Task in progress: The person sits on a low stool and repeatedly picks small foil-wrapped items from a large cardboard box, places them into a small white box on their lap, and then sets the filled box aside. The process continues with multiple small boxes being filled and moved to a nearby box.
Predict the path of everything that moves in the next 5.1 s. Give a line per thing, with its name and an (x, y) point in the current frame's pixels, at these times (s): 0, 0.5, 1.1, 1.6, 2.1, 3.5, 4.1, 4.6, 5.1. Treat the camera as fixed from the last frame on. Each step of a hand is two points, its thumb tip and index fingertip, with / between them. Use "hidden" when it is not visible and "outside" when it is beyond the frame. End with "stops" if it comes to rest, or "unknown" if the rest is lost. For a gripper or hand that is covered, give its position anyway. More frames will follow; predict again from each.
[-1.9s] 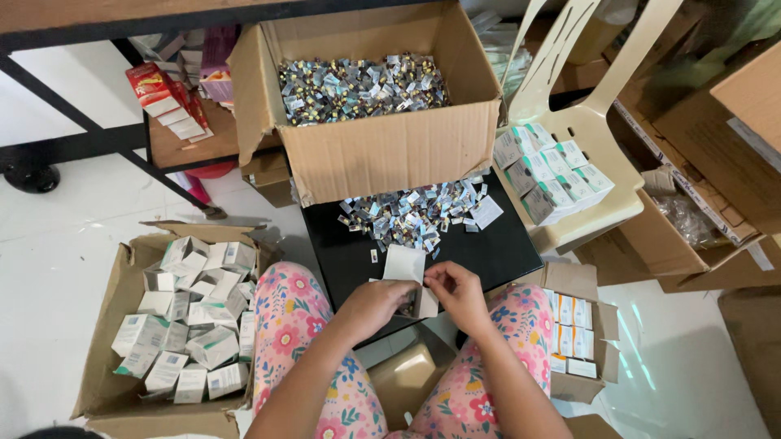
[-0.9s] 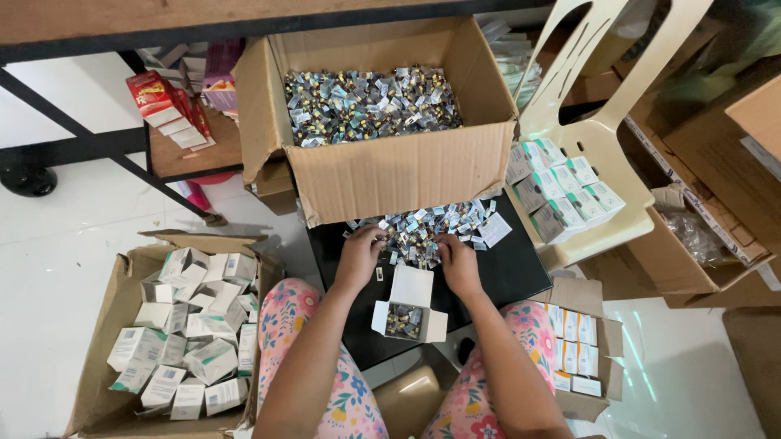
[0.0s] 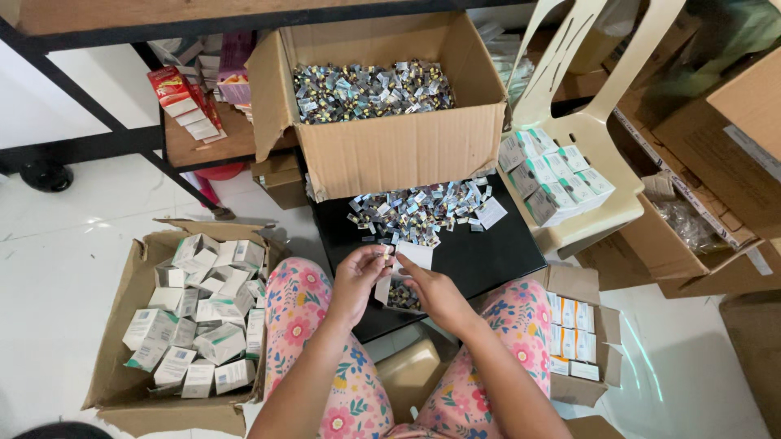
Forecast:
handful of foil-wrapped capsules: (386, 256) (380, 254) (400, 270) (408, 279) (408, 282) hidden hidden hidden hidden
left hand: (381, 260)/(384, 250) (373, 256)/(378, 248) (397, 277)/(401, 271) (404, 288)/(407, 277) (405, 293)/(410, 276) (371, 230)/(372, 223) (392, 277)/(394, 270) (401, 284)/(402, 278) (402, 284)/(404, 278)
right hand: (406, 282)/(398, 252) (408, 283)/(399, 259) (421, 275)/(420, 271) (415, 283)/(413, 271) (418, 282)/(417, 271) (430, 264)/(426, 256) (415, 286)/(407, 275) (450, 255)/(442, 247) (475, 205)/(477, 202)

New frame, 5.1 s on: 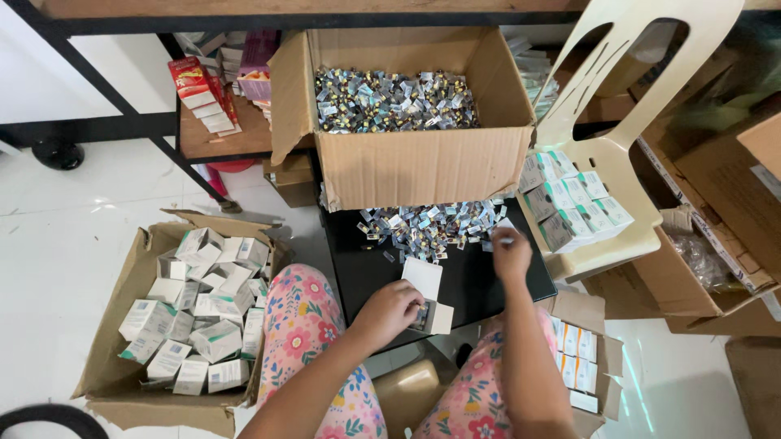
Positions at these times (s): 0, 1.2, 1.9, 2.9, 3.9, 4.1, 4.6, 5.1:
handful of foil-wrapped capsules: hidden hidden (393, 234) (400, 282) (402, 282) (407, 285) stops
left hand: (416, 308)/(419, 303) (397, 274)/(400, 234) (396, 242)/(396, 236) (401, 283)/(402, 275) (399, 283)/(401, 274) (404, 288)/(405, 281) stops
right hand: (495, 230)/(497, 228) (429, 258)/(437, 228) (450, 237)/(447, 230) (425, 306)/(421, 295) (421, 308)/(424, 289) (429, 300)/(429, 288) (428, 302)/(429, 293) (420, 306)/(418, 299)

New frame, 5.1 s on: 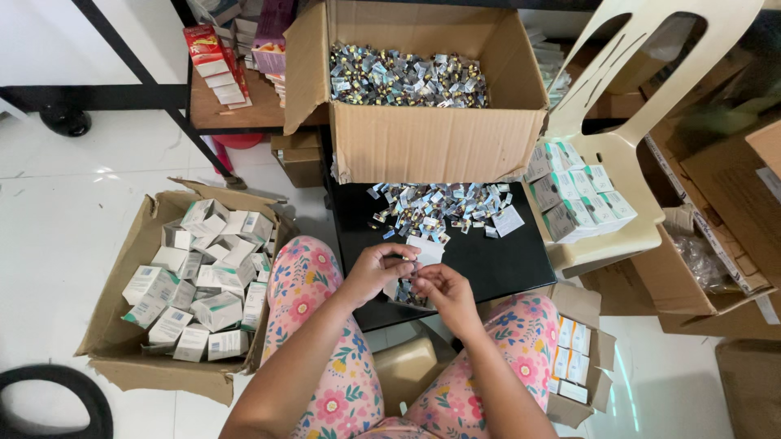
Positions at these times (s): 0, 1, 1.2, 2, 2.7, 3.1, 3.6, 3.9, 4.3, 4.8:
handful of foil-wrapped capsules: hidden hidden hidden hidden hidden hidden hidden (409, 208) (393, 207) (397, 233)
left hand: (409, 265)/(411, 258) (417, 281)/(419, 274) (404, 262)/(408, 253) (416, 267)/(416, 260) (424, 255)/(418, 237) (406, 222)/(427, 208) (405, 222)/(412, 215) (403, 218)/(411, 207) (396, 208)/(398, 202) (397, 234)/(400, 228)
right hand: (419, 281)/(417, 273) (428, 275)/(424, 273) (421, 284)/(424, 278) (418, 275)/(417, 272) (462, 246)/(463, 237) (430, 229)/(436, 202) (443, 220)/(446, 209) (456, 218)/(457, 211) (466, 216)/(461, 220) (434, 265)/(434, 259)

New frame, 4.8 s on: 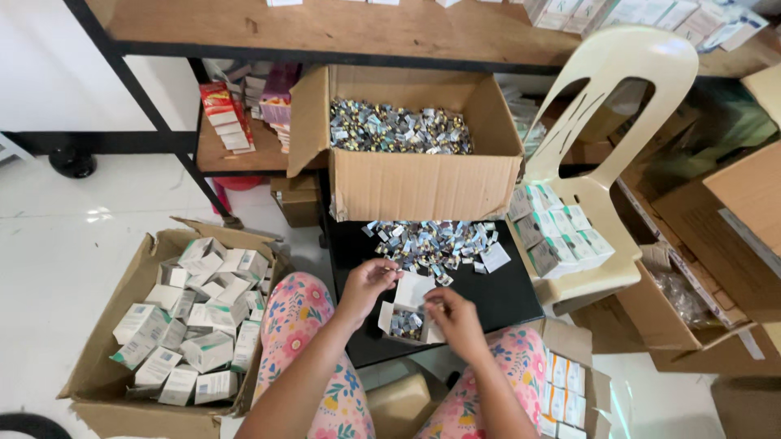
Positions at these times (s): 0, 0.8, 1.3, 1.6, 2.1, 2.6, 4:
handful of foil-wrapped capsules: (393, 273) (396, 278) (402, 285) (405, 292) (400, 285) (411, 303) (413, 311)
left hand: (393, 274)/(395, 268) (394, 278)/(397, 274) (403, 289)/(406, 284) (407, 296)/(409, 291) (399, 291)/(402, 285) (410, 307)/(413, 304) (417, 318)/(415, 306)
right hand: (429, 305)/(428, 299) (421, 320)/(417, 315) (447, 300)/(438, 289) (431, 305)/(430, 300) (426, 315)/(426, 311) (423, 309)/(425, 305) (418, 317)/(420, 310)

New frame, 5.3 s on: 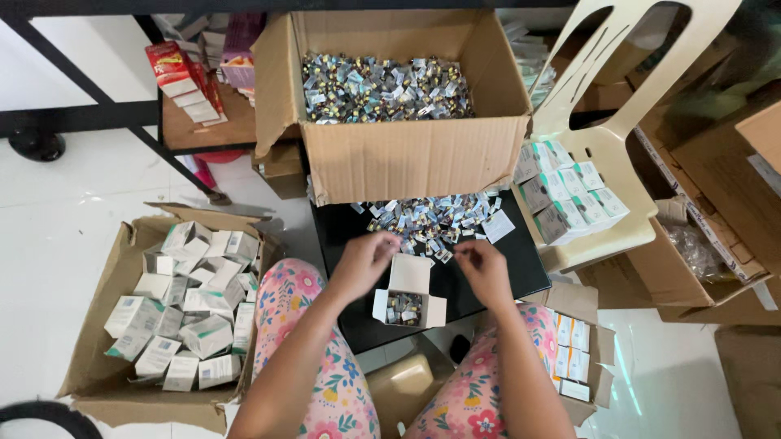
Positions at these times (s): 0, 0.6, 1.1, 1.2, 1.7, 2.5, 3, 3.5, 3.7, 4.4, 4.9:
small white box: (406, 302) (406, 302) (406, 302) (406, 302) (406, 302) (406, 302) (406, 302) (406, 302) (406, 302) (410, 313) (383, 303)
handful of foil-wrapped capsules: hidden hidden (396, 228) (395, 227) (391, 270) (400, 289) (406, 301) (401, 293) hidden hidden hidden
left hand: (393, 251)/(395, 244) (401, 239)/(407, 229) (401, 230)/(396, 221) (399, 227)/(394, 219) (396, 262)/(398, 259) (402, 286)/(405, 282) (409, 299)/(410, 270) (406, 286)/(406, 261) (423, 293)/(425, 273) (391, 307)/(397, 294) (367, 287)/(368, 279)
right hand: (455, 258)/(457, 250) (428, 239)/(425, 229) (439, 236)/(441, 225) (441, 236)/(443, 226) (433, 285)/(437, 275) (429, 289)/(427, 282) (417, 303)/(416, 296) (431, 296)/(429, 292) (435, 290)/(433, 285) (434, 295)/(434, 295) (422, 251)/(414, 247)

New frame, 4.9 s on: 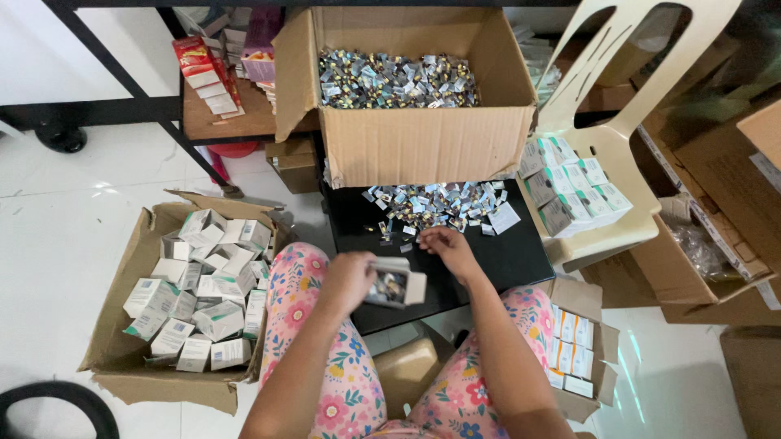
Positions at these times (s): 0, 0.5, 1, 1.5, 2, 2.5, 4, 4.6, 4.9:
small white box: (389, 285) (411, 281) stops
handful of foil-wrapped capsules: hidden hidden hidden (395, 215) (392, 221) (403, 249) (406, 261) (412, 267) (398, 257)
left hand: (374, 271)/(375, 264) (402, 261)/(395, 259) (400, 232)/(411, 214) (399, 218)/(396, 210) (391, 216)/(392, 209) (398, 252)/(403, 247) (404, 265)/(409, 260) (409, 269)/(413, 268) (398, 258)/(406, 255)
right hand: (427, 239)/(419, 236) (442, 224)/(440, 218) (432, 237)/(427, 225) (440, 225)/(444, 219) (433, 260)/(434, 251) (422, 275)/(427, 262) (434, 270)/(434, 264) (426, 274)/(426, 267) (436, 274)/(441, 269)

